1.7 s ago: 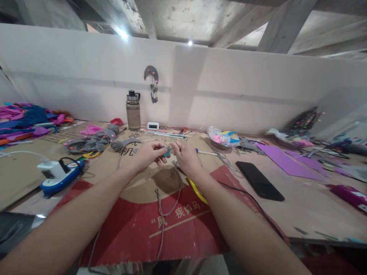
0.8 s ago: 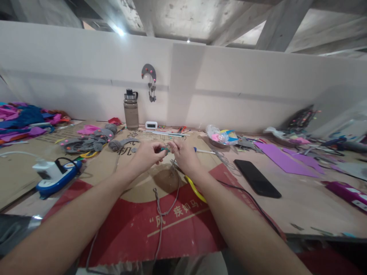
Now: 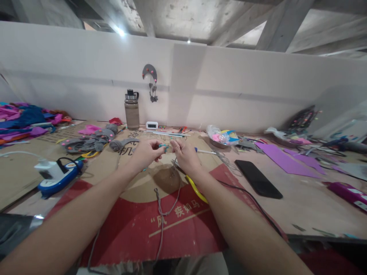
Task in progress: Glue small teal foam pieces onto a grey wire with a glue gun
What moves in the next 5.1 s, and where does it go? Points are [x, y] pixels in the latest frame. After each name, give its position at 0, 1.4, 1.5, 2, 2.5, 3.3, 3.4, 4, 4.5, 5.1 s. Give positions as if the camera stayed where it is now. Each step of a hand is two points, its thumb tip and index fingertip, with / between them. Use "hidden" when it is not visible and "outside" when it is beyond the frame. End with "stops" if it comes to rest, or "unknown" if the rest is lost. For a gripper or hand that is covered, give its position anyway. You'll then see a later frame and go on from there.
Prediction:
small teal foam piece: [163, 146] [164, 146] [165, 146] [164, 146] [164, 148] [167, 150] [167, 151] [167, 150] [169, 155] [166, 156]

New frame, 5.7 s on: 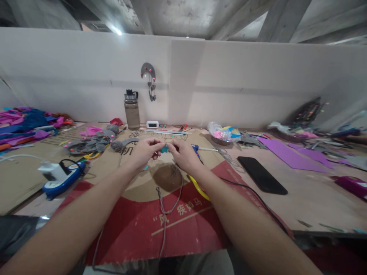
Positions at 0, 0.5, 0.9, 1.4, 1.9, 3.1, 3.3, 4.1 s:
small teal foam piece: [165, 150] [165, 150] [165, 150] [165, 151] [164, 152] [149, 137] [149, 137] [120, 112]
left hand: [166, 144]/[166, 146] [166, 145]/[164, 146] [166, 145]/[165, 146] [168, 145]/[166, 148] [167, 145]/[166, 149] [148, 132]/[146, 134] [147, 133]/[146, 134] [116, 113]/[115, 114]
right hand: [169, 144]/[170, 152] [168, 144]/[170, 152] [168, 144]/[170, 152] [169, 145]/[172, 152] [168, 145]/[172, 153] [157, 164]/[155, 156] [162, 158]/[162, 163] [162, 149]/[159, 153]

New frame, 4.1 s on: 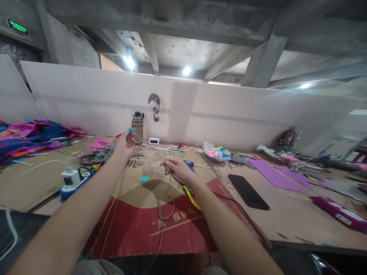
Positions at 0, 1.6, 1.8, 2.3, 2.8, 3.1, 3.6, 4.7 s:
small teal foam piece: [132, 131] [153, 148] [151, 147] [153, 147] [155, 149] stops
grey wire: [170, 215] [168, 209] stops
blue glue gun: [189, 164] [185, 148] [178, 145] [171, 149] [169, 150] stops
left hand: [129, 131]/[129, 132] [150, 145]/[150, 145] [149, 145]/[149, 145] [150, 145]/[150, 145] [152, 146]/[152, 147] stops
right hand: [165, 162]/[161, 165] [184, 159]/[183, 153] [177, 157]/[177, 150] [172, 157]/[172, 149] [170, 159]/[170, 150] [170, 160]/[170, 152] stops

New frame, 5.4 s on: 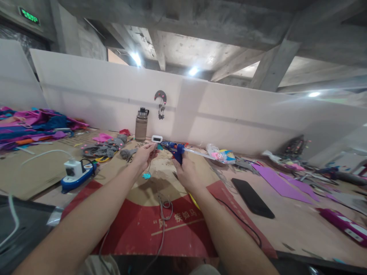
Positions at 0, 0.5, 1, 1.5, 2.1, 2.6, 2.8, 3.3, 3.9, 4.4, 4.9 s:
small teal foam piece: [159, 147] [160, 146] [157, 145] [163, 148] [172, 152] [174, 151] [174, 151] [174, 151] [175, 152] [174, 155] [172, 158]
blue glue gun: [175, 149] [175, 149] [181, 158] [185, 165] [197, 169] stops
left hand: [157, 144]/[157, 144] [157, 144]/[157, 144] [155, 142]/[155, 143] [161, 146]/[162, 147] [171, 152]/[172, 150] [172, 150]/[173, 150] [172, 150]/[173, 152] [171, 150]/[173, 153] [173, 152]/[173, 154] [172, 150]/[174, 155] [174, 153]/[172, 156]

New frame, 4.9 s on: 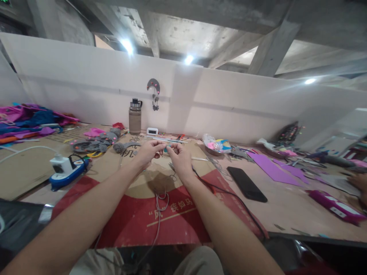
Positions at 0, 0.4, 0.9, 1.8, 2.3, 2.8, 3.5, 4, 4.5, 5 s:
small teal foam piece: [166, 150] [164, 147] [139, 133] [149, 136] [151, 138] stops
grey wire: [166, 197] [166, 197] [164, 207] [152, 196] stops
blue glue gun: [191, 160] [191, 160] [191, 160] [184, 139] [169, 140] [167, 141] [167, 141] [168, 141] [169, 141] [178, 140]
left hand: [168, 145]/[166, 148] [163, 142]/[163, 144] [138, 131]/[139, 132] [147, 133]/[148, 135] [149, 134]/[149, 136] stops
right hand: [168, 146]/[168, 148] [169, 148]/[171, 146] [154, 165]/[152, 171] [182, 149]/[182, 143] [169, 151]/[168, 146] [168, 152]/[168, 145] [168, 152]/[168, 146] [168, 152]/[168, 145] [169, 151]/[169, 145] [175, 148]/[174, 145]

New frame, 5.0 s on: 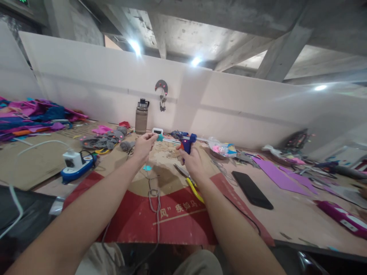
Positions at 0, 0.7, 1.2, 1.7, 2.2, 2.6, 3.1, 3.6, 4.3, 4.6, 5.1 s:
small teal foam piece: [160, 137] [171, 141] [171, 142] [174, 143] [177, 145] [175, 144] [176, 146] stops
grey wire: [156, 196] [157, 196] [159, 198] [161, 199] [163, 201] [164, 200] [168, 203] [172, 199] stops
blue glue gun: [186, 141] [195, 160] [195, 160] hidden hidden hidden hidden hidden hidden hidden hidden
left hand: [159, 135]/[158, 135] [167, 140]/[168, 139] [169, 139]/[169, 139] [173, 141]/[173, 141] [177, 143]/[178, 143] [175, 142]/[176, 144] [176, 143]/[177, 144] [174, 142]/[174, 144] [173, 143]/[174, 144] [175, 144]/[175, 146] [174, 146]/[174, 146]
right hand: [181, 149]/[180, 146] [172, 149]/[176, 145] [171, 147]/[175, 144] [176, 144]/[175, 147] [179, 144]/[177, 147] [178, 146]/[177, 148] [179, 146]/[178, 149] [175, 149]/[175, 150] stops

